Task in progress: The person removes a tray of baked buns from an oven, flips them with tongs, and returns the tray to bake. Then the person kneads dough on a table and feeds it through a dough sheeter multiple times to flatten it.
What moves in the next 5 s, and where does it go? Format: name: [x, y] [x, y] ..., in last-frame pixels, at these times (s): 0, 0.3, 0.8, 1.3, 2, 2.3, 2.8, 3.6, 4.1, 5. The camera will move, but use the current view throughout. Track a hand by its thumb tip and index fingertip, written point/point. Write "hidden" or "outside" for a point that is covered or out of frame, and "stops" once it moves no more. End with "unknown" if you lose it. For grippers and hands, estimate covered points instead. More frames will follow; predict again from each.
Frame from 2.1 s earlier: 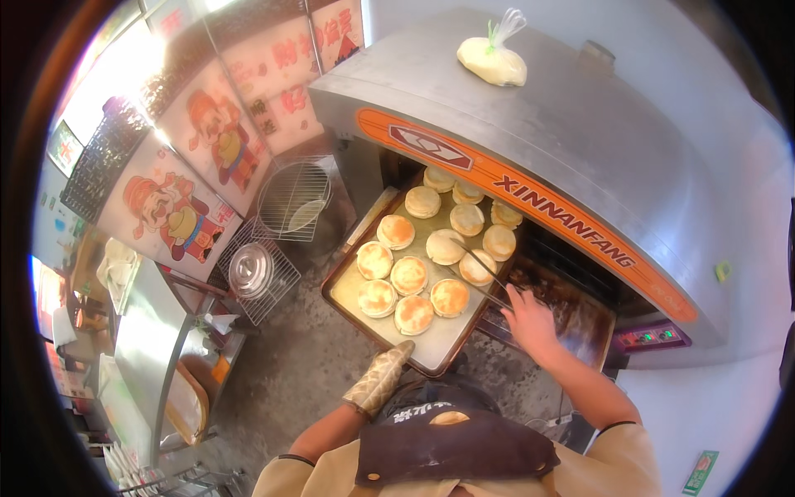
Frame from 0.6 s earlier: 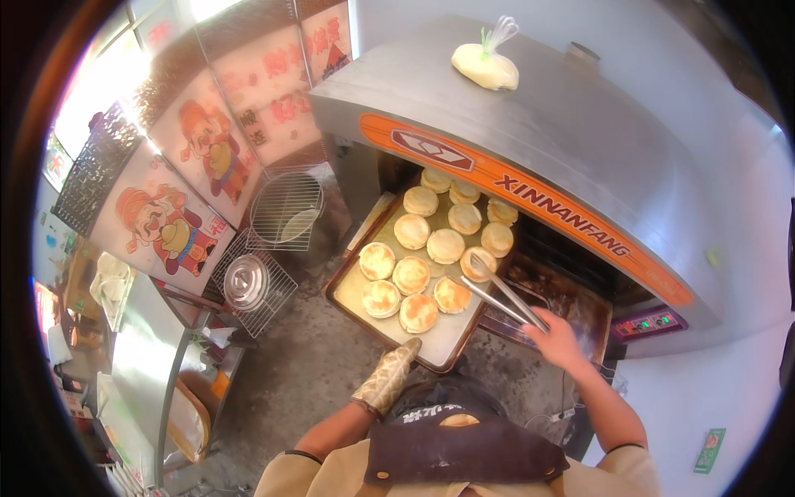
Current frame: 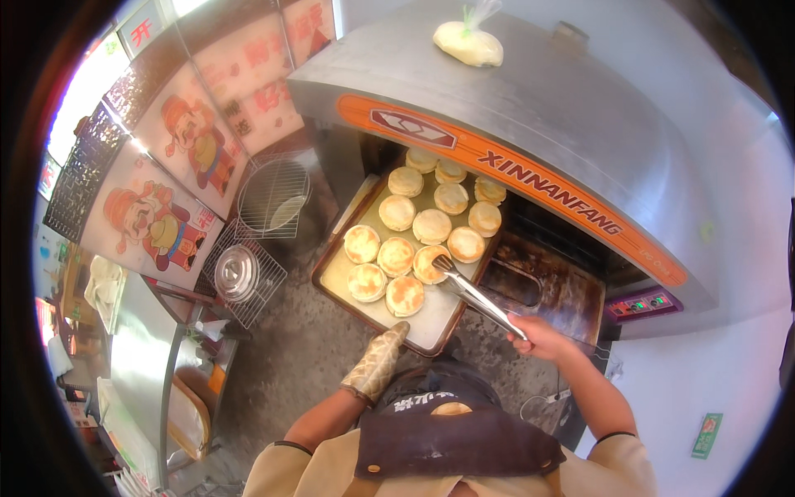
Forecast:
metal tongs: [479, 299] [462, 290] [481, 316] [446, 277] [421, 257] [396, 254] [427, 261] [448, 314] [409, 288] [435, 303]
round golden bun: [431, 265] [431, 261] [454, 276] stops
round golden bun: [366, 282] [366, 282] [366, 282] [366, 282] [366, 282] [366, 282] [366, 282] [366, 282] [342, 271] [363, 284]
round golden bun: [404, 296] [404, 296] [404, 296] [404, 296] [404, 296] [404, 296] [404, 296] [387, 288] [374, 283] [402, 289]
right hand: [510, 314]/[509, 328] [488, 317]/[482, 319] [511, 352]/[517, 325] [474, 284]/[477, 300] [456, 260]/[457, 269] [431, 259]/[431, 256] [462, 290]/[460, 266] [487, 327]/[487, 342] [446, 298]/[450, 313] [471, 340]/[471, 317]

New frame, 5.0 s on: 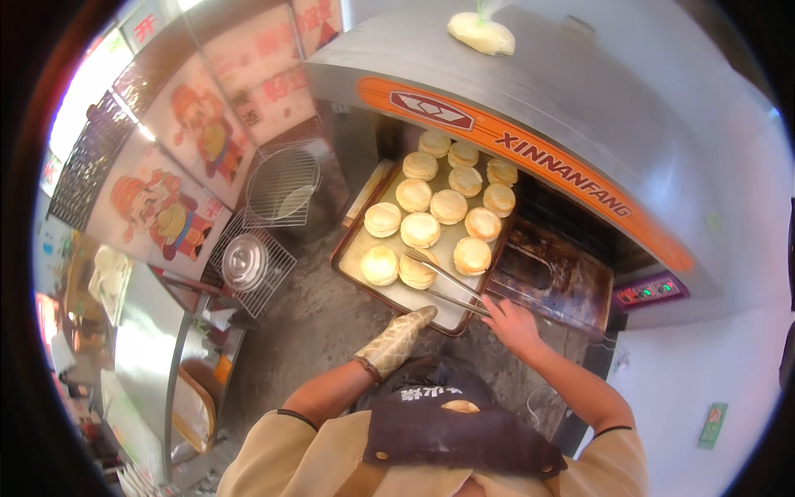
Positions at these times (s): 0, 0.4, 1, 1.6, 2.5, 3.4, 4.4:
metal tongs: [450, 285] [454, 324] [432, 288] [449, 313] [347, 440] [308, 431] [425, 492]
baking tray of buns: [430, 227] [429, 225] [433, 225] [441, 221] [439, 263] [463, 193] hidden
round golden bun: [379, 265] [381, 266] [396, 249] [398, 244] [400, 234] hidden hidden
round golden bun: [417, 270] [420, 269] [427, 270] [440, 255] [438, 247] hidden hidden
left hand: [434, 312]/[441, 314] [429, 338]/[440, 329] [416, 344]/[428, 335] [398, 321]/[409, 316] [389, 306]/[387, 290] [430, 208]/[432, 206] [560, 320]/[560, 291]
right hand: [485, 322]/[485, 298] [483, 370]/[490, 347] [459, 331]/[465, 309] [465, 368]/[479, 348] [313, 441]/[320, 446] [288, 425]/[285, 425] [393, 476]/[393, 479]

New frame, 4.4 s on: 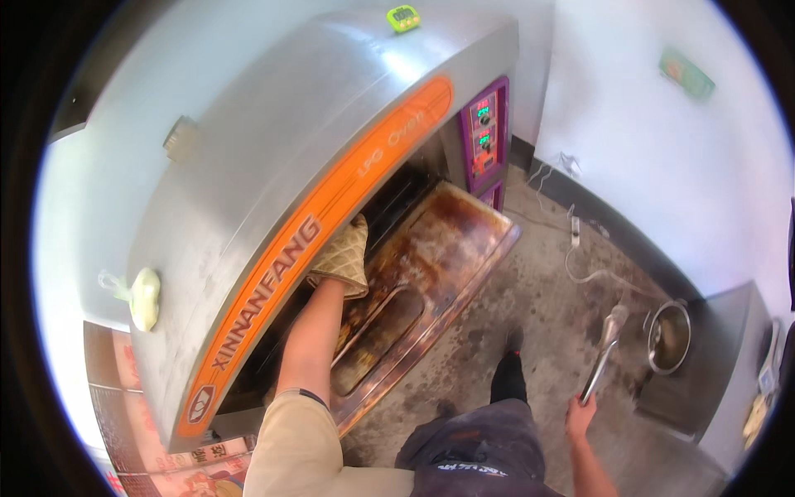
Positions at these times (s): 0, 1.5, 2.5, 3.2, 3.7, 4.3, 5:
metal tongs: [600, 360] [519, 263] [432, 182] [430, 183] [405, 193] [452, 188] [397, 205]
baking tray of buns: hidden [386, 265] [407, 283] [414, 291] [416, 304] [412, 307] [415, 311]
round golden bun: hidden hidden [385, 201] [395, 205] [407, 219] [408, 229] [408, 229]
round golden bun: hidden hidden [355, 231] [365, 234] [373, 246] [372, 253] [372, 253]
round golden bun: hidden hidden [327, 269] [336, 272] [343, 284] stops
round golden bun: hidden [390, 205] [413, 224] [424, 230] [436, 247] [437, 255] [437, 255]
round golden bun: hidden [360, 233] [381, 253] [391, 259] [401, 275] [400, 281] [400, 281]
round golden bun: hidden [329, 266] [351, 292] [359, 296] [367, 311] stops
round golden bun: hidden [421, 229] [447, 250] [456, 258] [469, 279] [469, 286] [469, 286]
round golden bun: hidden [385, 253] [412, 278] [422, 285] [431, 304] [430, 311] [430, 311]
round golden bun: hidden [349, 295] [375, 323] [383, 328] [390, 345] stops
round golden bun: hidden [454, 262] [485, 286] [492, 294] [502, 319] [501, 326] [501, 326]
left hand: [363, 212]/[345, 211] [461, 311]/[446, 317] [488, 347]/[469, 347] [473, 336]/[466, 326] [483, 360]/[479, 344] [479, 367]/[480, 349] [478, 368]/[478, 352]
right hand: [573, 398]/[577, 399] [559, 301]/[568, 294] [452, 194]/[475, 201] [430, 176]/[445, 189] [437, 189]/[445, 192] [485, 179]/[470, 157] [406, 193]/[420, 206]

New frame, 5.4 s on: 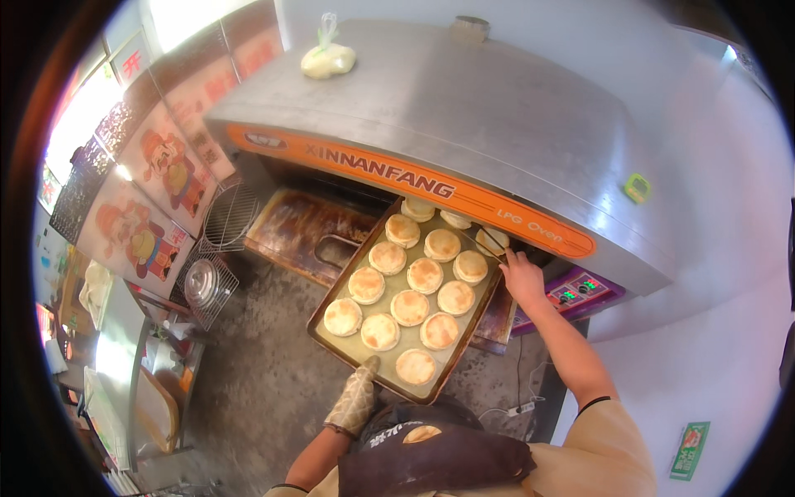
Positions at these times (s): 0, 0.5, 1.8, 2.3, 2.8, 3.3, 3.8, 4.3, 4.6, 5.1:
metal tongs: [488, 245] [501, 264] [460, 241] [511, 317] [495, 294] [511, 299] [491, 280] [470, 254] [452, 243] [447, 247]
round golden bun: [470, 267] [470, 267] [470, 267] [470, 267] [474, 257] [490, 267] stops
right hand: [502, 268]/[509, 250] [514, 298]/[527, 277] [483, 272]/[490, 251] [529, 341]/[524, 355] [510, 318]/[506, 328] [525, 338]/[536, 317] [514, 298]/[511, 310] [498, 265]/[496, 274] [477, 251]/[472, 264] [480, 270]/[484, 250]

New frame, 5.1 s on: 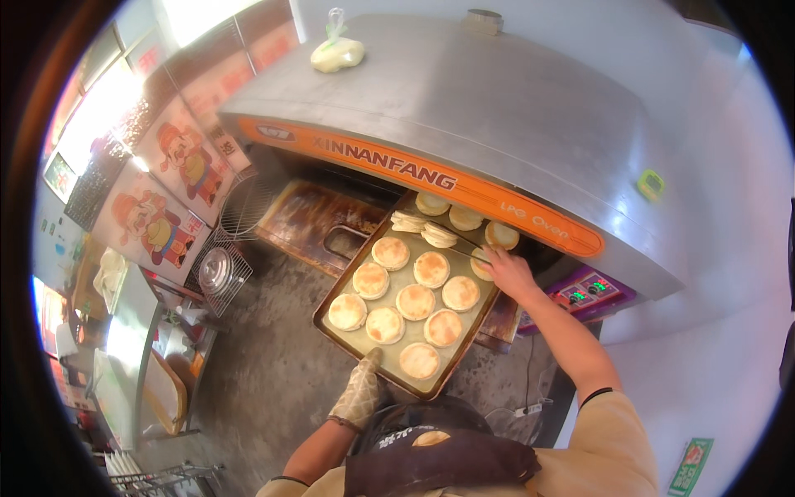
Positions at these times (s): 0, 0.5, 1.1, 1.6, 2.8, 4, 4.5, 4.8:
metal tongs: [450, 241] [508, 297] [482, 334] [491, 319] [448, 264] [494, 321] [472, 380] [462, 378]
round golden bun: [461, 293] [461, 293] [460, 286] [465, 282] [477, 281] stops
round golden bun: [431, 270] [431, 270] [431, 270] [431, 270] [419, 256] [428, 257] stops
left hand: [381, 348]/[393, 342] [383, 354]/[398, 348] [383, 354]/[399, 352] [381, 352]/[393, 347] [379, 352]/[389, 347] [381, 351]/[399, 346] [381, 352]/[399, 350] [390, 353]/[405, 352]
right hand: [483, 265]/[487, 246] [522, 336]/[536, 318] [499, 362]/[483, 369] [504, 362]/[518, 345] [483, 269]/[486, 281] [508, 361]/[524, 344] [492, 412]/[477, 420] [476, 409]/[461, 417]

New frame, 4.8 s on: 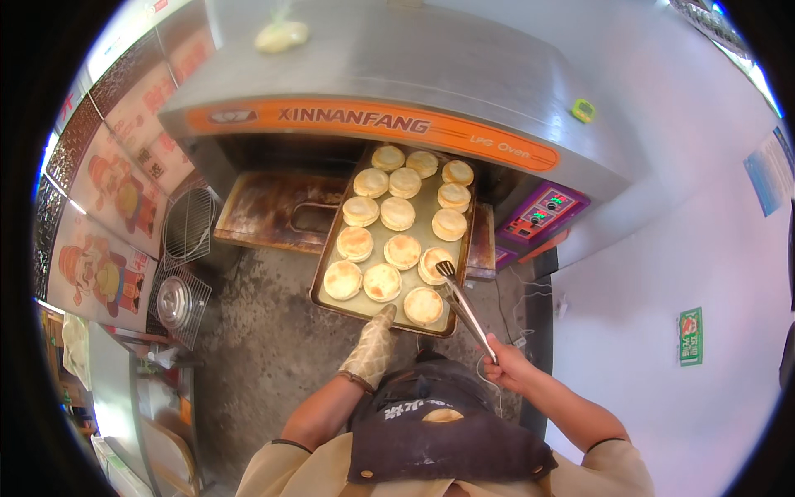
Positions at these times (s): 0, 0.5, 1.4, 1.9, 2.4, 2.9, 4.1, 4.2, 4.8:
metal tongs: [466, 311] [450, 279] [466, 292] [455, 271] [418, 233] [393, 244] [482, 292] [483, 294] [471, 297]
round golden bun: [436, 266] [431, 243] [448, 244] stops
round golden bun: [401, 251] [401, 251] [401, 251] [400, 244] [383, 243] [378, 246] [402, 237] stops
round golden bun: [422, 306] [422, 306] [422, 306] [422, 306] [422, 306] [422, 306] [422, 306] [422, 306] [421, 282]
left hand: [395, 306]/[406, 303] [398, 302]/[410, 303] [399, 302]/[410, 300] [394, 300]/[400, 295] [388, 300]/[392, 296] [390, 301]/[393, 295] [397, 299]/[406, 295] [396, 300]/[405, 295] [397, 284]/[403, 276]
right hand: [490, 333]/[478, 348] [467, 311]/[454, 320] [500, 327]/[506, 311] [492, 281]/[497, 301] [453, 224]/[460, 238] [433, 238]/[434, 241] [518, 314]/[524, 310] [521, 315]/[526, 317] [513, 308]/[521, 323]

